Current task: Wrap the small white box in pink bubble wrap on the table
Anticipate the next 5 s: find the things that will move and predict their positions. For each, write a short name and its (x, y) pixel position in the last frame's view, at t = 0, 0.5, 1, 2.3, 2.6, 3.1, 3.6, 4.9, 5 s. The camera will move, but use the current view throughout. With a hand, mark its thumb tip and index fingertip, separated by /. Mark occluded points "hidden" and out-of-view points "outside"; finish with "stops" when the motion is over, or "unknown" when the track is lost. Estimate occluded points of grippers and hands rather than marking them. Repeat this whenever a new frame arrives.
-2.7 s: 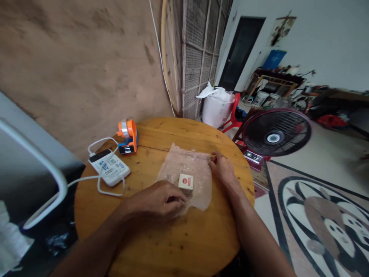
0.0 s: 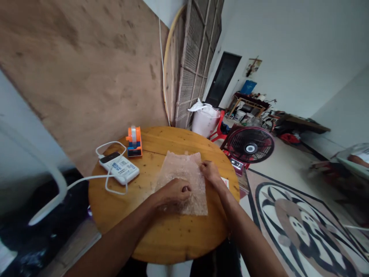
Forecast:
left hand: (187, 194)/(191, 197) (191, 185)/(193, 178) unknown
right hand: (202, 166)/(200, 168) (201, 165)/(200, 167) (181, 168)/(178, 167) (192, 164)/(192, 160) (194, 164)/(193, 162) (185, 166)/(185, 158) (185, 166)/(189, 158) (191, 165)/(193, 158) (191, 165)/(193, 159)

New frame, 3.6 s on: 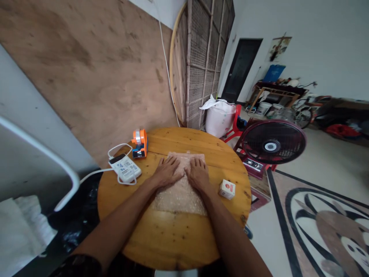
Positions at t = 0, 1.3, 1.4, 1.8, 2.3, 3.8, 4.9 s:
small white box with red logo: (227, 189) (227, 189) (227, 189) (227, 189) (227, 189) (167, 162) (180, 175)
pink bubble wrap sheet: (182, 185) (182, 185) (182, 185) (182, 185) (182, 185) (174, 180) (178, 184)
left hand: (183, 174)/(182, 163) (182, 185)/(182, 166) (182, 186)/(182, 166) (182, 189)/(183, 167) (181, 189)/(183, 167) (177, 184)/(184, 167) (175, 173)/(182, 169)
right hand: (186, 168)/(191, 159) (193, 166)/(196, 159) (192, 166)/(196, 160) (193, 165)/(195, 159) (193, 166)/(194, 161) (167, 155)/(171, 161) (183, 182)/(181, 168)

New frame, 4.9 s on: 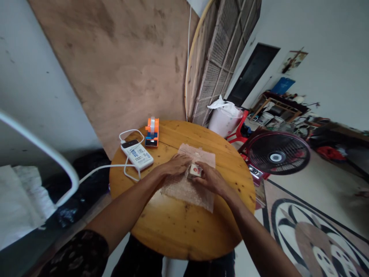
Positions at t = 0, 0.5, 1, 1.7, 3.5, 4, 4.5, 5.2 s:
pink bubble wrap sheet: (191, 179) (190, 179) (190, 179) (190, 179) (196, 165) stops
left hand: (187, 168)/(193, 165) (186, 168)/(192, 166) (185, 168)/(192, 166) (185, 168)/(192, 165) (192, 173)/(192, 174) stops
right hand: (196, 179)/(194, 164) (195, 177)/(194, 165) (194, 178)/(194, 166) (193, 178)/(194, 166) (206, 173)/(206, 181) (206, 174)/(206, 180) (206, 175)/(207, 179) (208, 176)/(206, 174)

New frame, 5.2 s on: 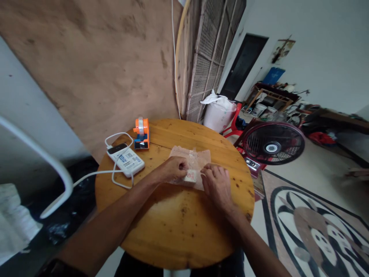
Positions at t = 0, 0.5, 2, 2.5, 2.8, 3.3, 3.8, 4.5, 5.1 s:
left hand: (184, 172)/(185, 172) (184, 172)/(186, 173) (176, 171)/(168, 178) (182, 168)/(178, 175) unknown
right hand: (203, 176)/(201, 173) (190, 179)/(187, 176) (192, 182)/(192, 182) (191, 182)/(192, 182) (191, 182)/(191, 182) (194, 182)/(193, 182) (197, 183)/(194, 178) (201, 170)/(207, 175) (204, 169)/(208, 173)

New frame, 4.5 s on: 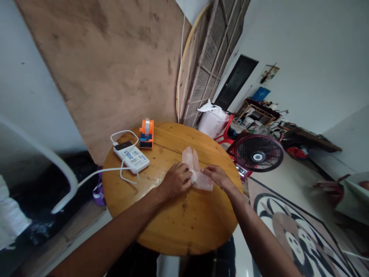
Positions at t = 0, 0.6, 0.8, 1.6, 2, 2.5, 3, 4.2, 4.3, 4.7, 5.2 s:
pink bubble wrap sheet: (195, 170) (198, 169) (198, 167) (200, 170) (199, 169) (198, 168) (193, 164) (197, 166) (196, 166) (191, 163) (191, 163)
left hand: (190, 179)/(191, 179) (190, 180)/(191, 180) (190, 180)/(196, 176) (191, 182)/(197, 179) (190, 182)/(196, 179) (190, 183)/(197, 179) (191, 180)/(197, 171) (190, 181)/(197, 177) (190, 181)/(196, 180) (189, 180)/(197, 170) (187, 179)/(195, 164)
right hand: (202, 170)/(206, 176) (203, 170)/(207, 174) (207, 172)/(207, 174) (210, 182)/(211, 177) (213, 182)/(209, 183) (204, 179)/(207, 177) (198, 168)/(202, 159) (203, 176)/(203, 180) (202, 175)/(203, 179) (196, 172)/(195, 176) (194, 178)/(190, 175)

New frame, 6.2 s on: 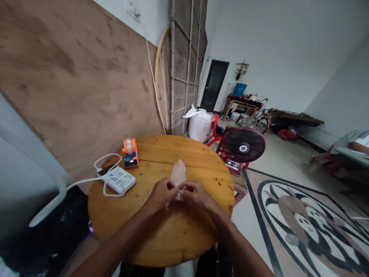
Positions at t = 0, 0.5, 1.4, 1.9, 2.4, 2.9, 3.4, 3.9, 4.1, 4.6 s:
left hand: (181, 185)/(175, 189) (176, 189)/(182, 186) (176, 188)/(183, 184) (173, 193)/(185, 182) (174, 191)/(187, 179) (174, 190)/(187, 180) (178, 188)/(185, 180) (180, 186)/(183, 185) (179, 187)/(182, 187) (178, 187)/(180, 184)
right hand: (181, 191)/(178, 189) (192, 176)/(188, 176) (183, 160)/(181, 161) (186, 159)/(186, 159) (181, 165)/(186, 168) (181, 163)/(182, 163) (182, 164)/(185, 167) (182, 164)/(185, 167) (183, 163)/(185, 164) (178, 168)/(178, 168)

